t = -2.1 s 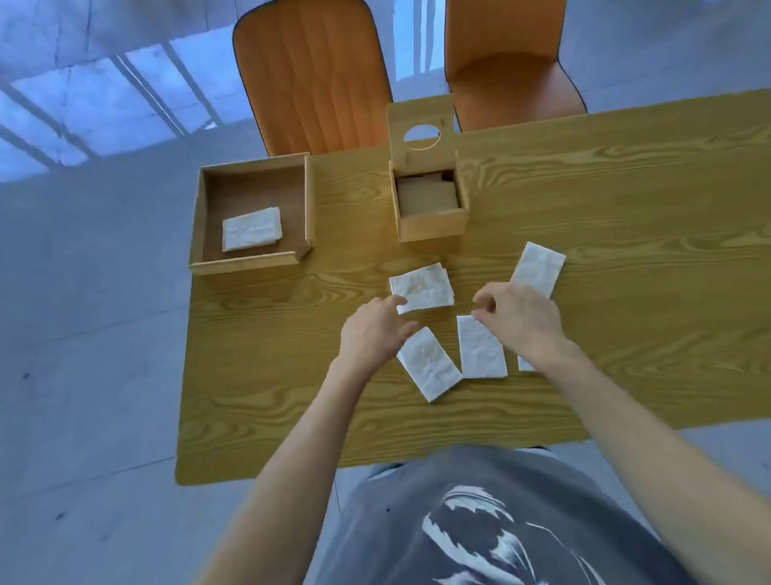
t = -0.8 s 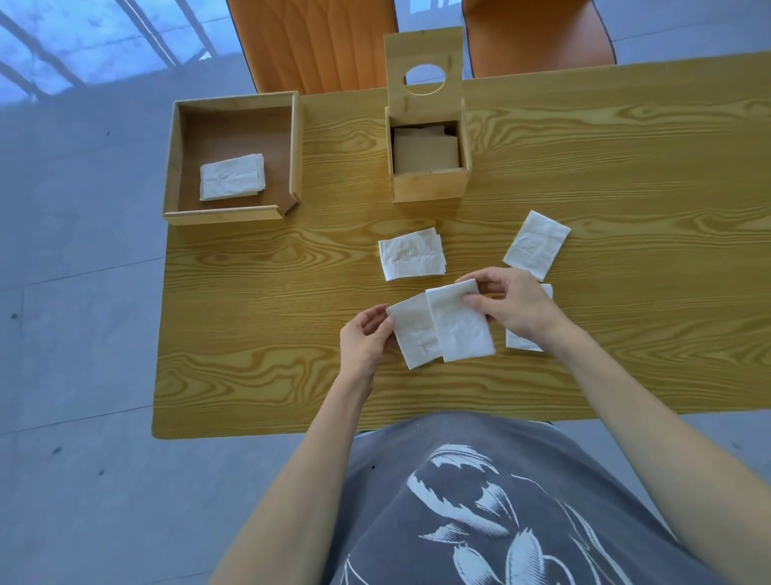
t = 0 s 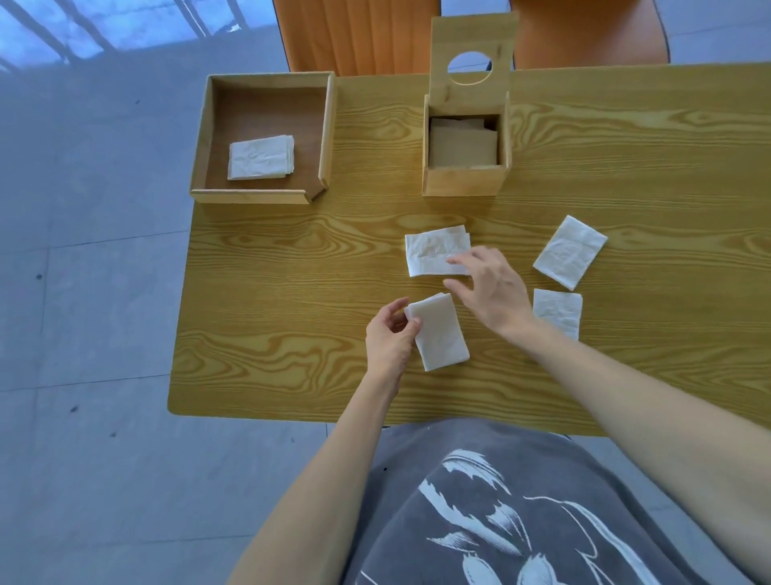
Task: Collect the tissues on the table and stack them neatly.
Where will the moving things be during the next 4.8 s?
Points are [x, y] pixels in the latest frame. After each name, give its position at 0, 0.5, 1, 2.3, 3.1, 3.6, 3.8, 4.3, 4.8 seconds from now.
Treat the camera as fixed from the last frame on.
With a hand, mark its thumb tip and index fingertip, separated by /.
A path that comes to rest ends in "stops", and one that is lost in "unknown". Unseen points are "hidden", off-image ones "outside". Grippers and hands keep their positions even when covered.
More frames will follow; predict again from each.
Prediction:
folded white tissue: [437, 332] [424, 323] [423, 325] hidden hidden hidden hidden hidden hidden
folded white tissue: [437, 251] [434, 257] [457, 269] [455, 321] [464, 323] hidden hidden hidden hidden
folded white tissue: [558, 315] [558, 315] [558, 315] [555, 326] [546, 320] [471, 318] [476, 315] [487, 304] [487, 297]
left hand: [418, 319]/[408, 301] [401, 310]/[399, 303] [397, 310]/[397, 306] [435, 302]/[434, 297] [438, 296]/[442, 296] [439, 293]/[441, 295] [445, 289]/[447, 291] [464, 299]/[453, 283] [462, 293]/[452, 280]
right hand: [448, 280]/[452, 259] [431, 254]/[436, 232] [467, 259]/[465, 264] [559, 310]/[568, 312] [548, 314]/[550, 311] [472, 317]/[473, 311] [474, 314]/[477, 311] [518, 275]/[527, 275] [568, 249]/[600, 257]

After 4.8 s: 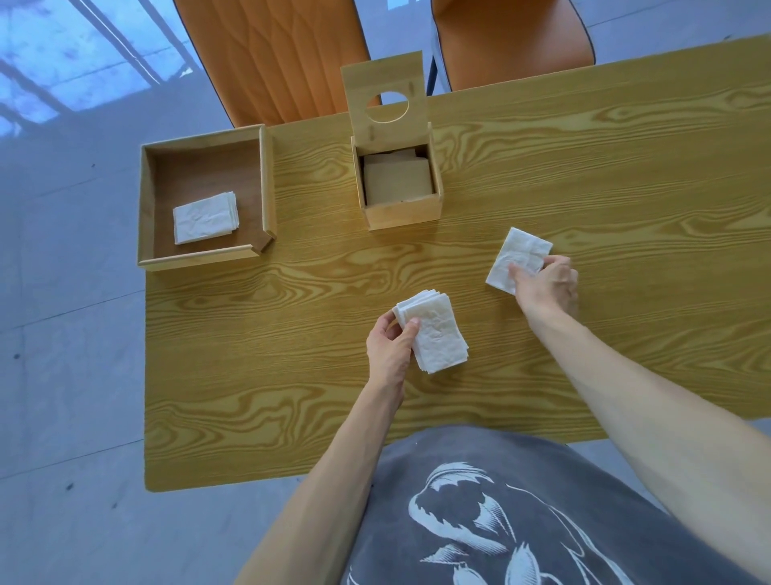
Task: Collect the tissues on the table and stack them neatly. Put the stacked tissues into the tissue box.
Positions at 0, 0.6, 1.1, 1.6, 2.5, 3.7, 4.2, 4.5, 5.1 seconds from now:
folded white tissue: [434, 332] [423, 346] hidden hidden hidden hidden hidden hidden hidden
folded white tissue: [518, 261] [500, 278] [431, 348] [427, 344] [413, 337] [399, 176] [401, 176] [395, 176] [395, 176]
left hand: [418, 323]/[407, 311] [403, 330]/[397, 322] [394, 328]/[397, 326] [413, 348]/[402, 318] [397, 351]/[400, 334] [365, 152]/[361, 154] [366, 169]/[363, 159] [347, 173]/[350, 178] [172, 229]/[174, 239]
right hand: [514, 262]/[547, 264] [506, 284]/[517, 278] [437, 351]/[438, 344] [428, 353]/[440, 317] [433, 340]/[430, 323] [414, 148]/[417, 149] [430, 159]/[430, 144] [412, 139]/[416, 142] [254, 198]/[256, 205]

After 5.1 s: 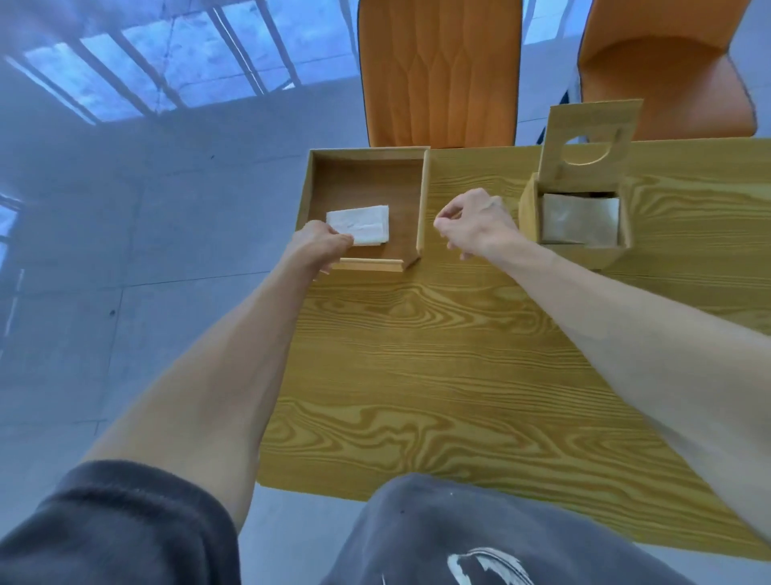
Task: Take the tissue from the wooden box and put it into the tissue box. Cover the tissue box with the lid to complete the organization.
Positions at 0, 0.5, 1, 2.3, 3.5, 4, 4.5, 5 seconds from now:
small stack of white tissues: [359, 226] [356, 224] [361, 229] [360, 231] [603, 210] [606, 210] [608, 206] [621, 213]
wooden tissue box lid with oval hole: [587, 148] [587, 148] [587, 148] [587, 148] [587, 148] [587, 148] [587, 148] [591, 165]
left hand: [350, 234]/[341, 242] [328, 212]/[310, 204] [342, 227]/[319, 223] [345, 247]/[350, 233] [560, 194]/[545, 195] [553, 198]/[541, 200] [552, 201]/[542, 162] [547, 198]/[547, 171]
right hand: [442, 218]/[438, 225] [377, 218]/[388, 206] [376, 223]/[398, 203] [380, 230]/[376, 219] [624, 201]/[631, 184] [615, 203]/[619, 193] [608, 210]/[634, 152] [614, 202]/[632, 167]

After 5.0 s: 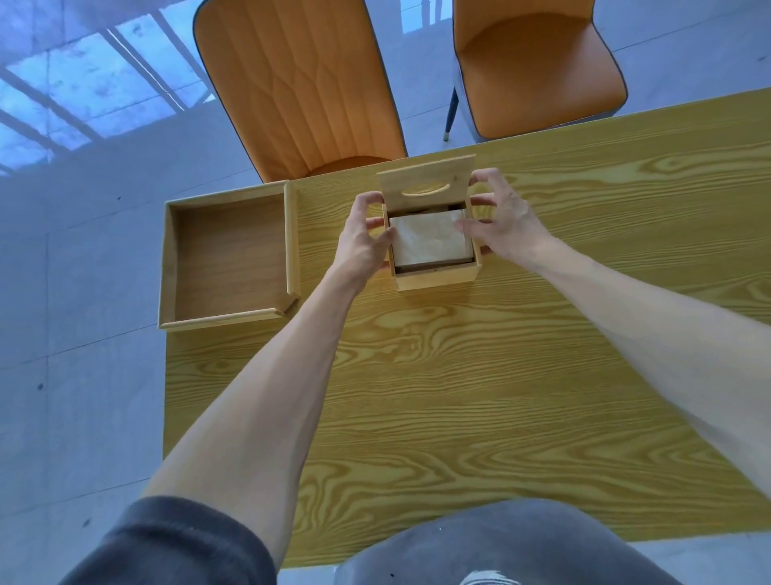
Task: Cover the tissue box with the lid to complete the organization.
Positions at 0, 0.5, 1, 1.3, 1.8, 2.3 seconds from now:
wooden tissue box lid with oval hole: [425, 187] [429, 193] [430, 212] [431, 225] [431, 235] [432, 234]
left hand: [391, 226]/[386, 199] [377, 172]/[393, 203] [391, 216]/[388, 226] [395, 237]/[387, 234] [399, 253]/[387, 237] [402, 260]/[385, 240]
right hand: [454, 221]/[464, 183] [473, 160]/[460, 191] [472, 207]/[470, 207] [471, 230]/[475, 213] [472, 242]/[478, 215] [474, 245]/[481, 227]

